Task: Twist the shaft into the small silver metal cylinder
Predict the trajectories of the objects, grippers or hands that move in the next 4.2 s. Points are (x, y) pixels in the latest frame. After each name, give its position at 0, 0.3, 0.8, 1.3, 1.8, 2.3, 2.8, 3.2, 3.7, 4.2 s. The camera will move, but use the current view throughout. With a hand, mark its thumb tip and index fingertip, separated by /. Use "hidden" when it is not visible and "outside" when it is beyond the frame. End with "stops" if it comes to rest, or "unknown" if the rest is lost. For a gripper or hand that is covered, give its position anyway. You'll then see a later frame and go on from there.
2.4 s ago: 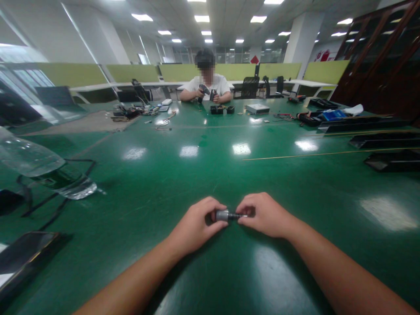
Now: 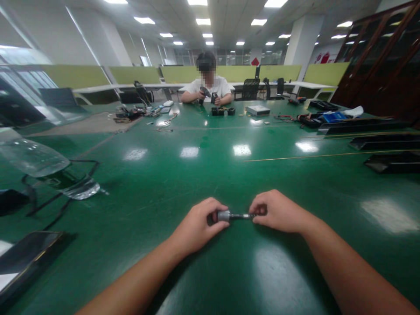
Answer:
right hand: (257, 220)/(251, 218) (250, 221)/(247, 219) (235, 220)/(232, 217) (238, 221)/(233, 219) (240, 221)/(236, 219) (243, 222)/(239, 220) (247, 222)/(242, 220) (248, 222)/(244, 220) (251, 222)/(246, 220) (254, 220)/(248, 219)

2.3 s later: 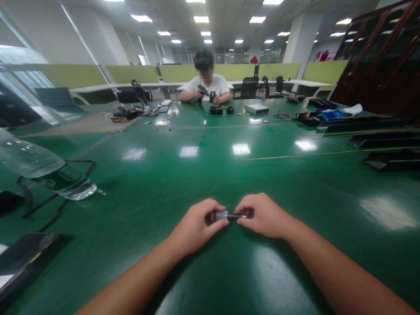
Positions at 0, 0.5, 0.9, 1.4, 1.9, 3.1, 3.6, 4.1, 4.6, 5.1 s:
right hand: (240, 221)/(236, 219) (244, 221)/(239, 219) (246, 221)/(241, 219) (249, 221)/(243, 219) (252, 220)/(246, 219) (232, 221)/(231, 218) (234, 221)/(232, 218) (238, 221)/(234, 219) (243, 221)/(239, 219) (247, 220)/(244, 218)

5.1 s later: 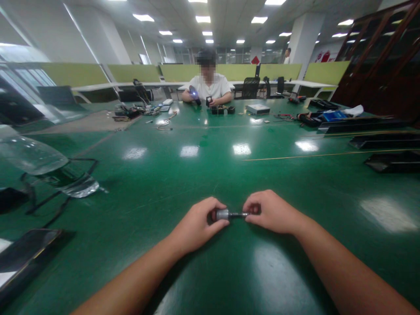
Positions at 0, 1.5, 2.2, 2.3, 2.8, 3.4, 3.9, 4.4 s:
right hand: (249, 218)/(245, 216) (234, 218)/(231, 215) (238, 219)/(234, 216) (238, 219)/(235, 216) (243, 219)/(240, 217) (248, 219)/(245, 216) (252, 218)/(248, 216) (251, 218)/(248, 215)

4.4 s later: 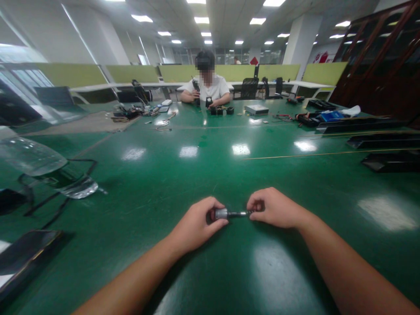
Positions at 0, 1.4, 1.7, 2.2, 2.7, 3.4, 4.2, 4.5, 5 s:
right hand: (250, 217)/(248, 214) (239, 217)/(236, 215) (243, 217)/(240, 215) (247, 217)/(244, 215) (256, 213)/(253, 211) (234, 218)/(233, 215) (233, 218)/(232, 215) (237, 218)/(236, 215) (242, 218)/(241, 216)

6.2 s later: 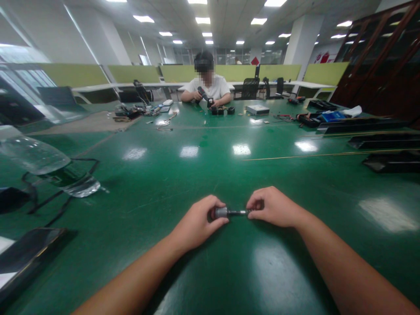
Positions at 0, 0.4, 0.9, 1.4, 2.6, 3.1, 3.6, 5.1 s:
right hand: (250, 216)/(247, 213) (234, 218)/(232, 215) (233, 216)/(228, 213) (241, 215)/(237, 213) (253, 215)/(249, 212) (238, 213)/(235, 211) (231, 213)/(227, 211) (241, 215)/(239, 212)

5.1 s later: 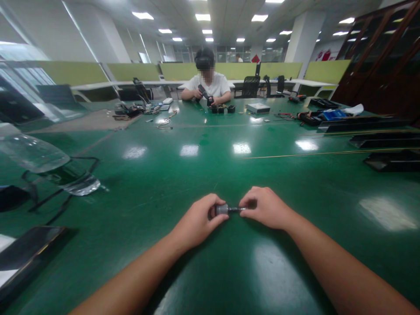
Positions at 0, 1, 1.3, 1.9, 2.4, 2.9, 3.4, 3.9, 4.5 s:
right hand: (242, 214)/(240, 210) (230, 215)/(228, 213) (235, 213)/(228, 208) (236, 214)/(232, 211) (244, 213)/(240, 211) (249, 214)/(245, 211) (254, 213)/(250, 211) (251, 213)/(247, 211) (233, 214)/(229, 211)

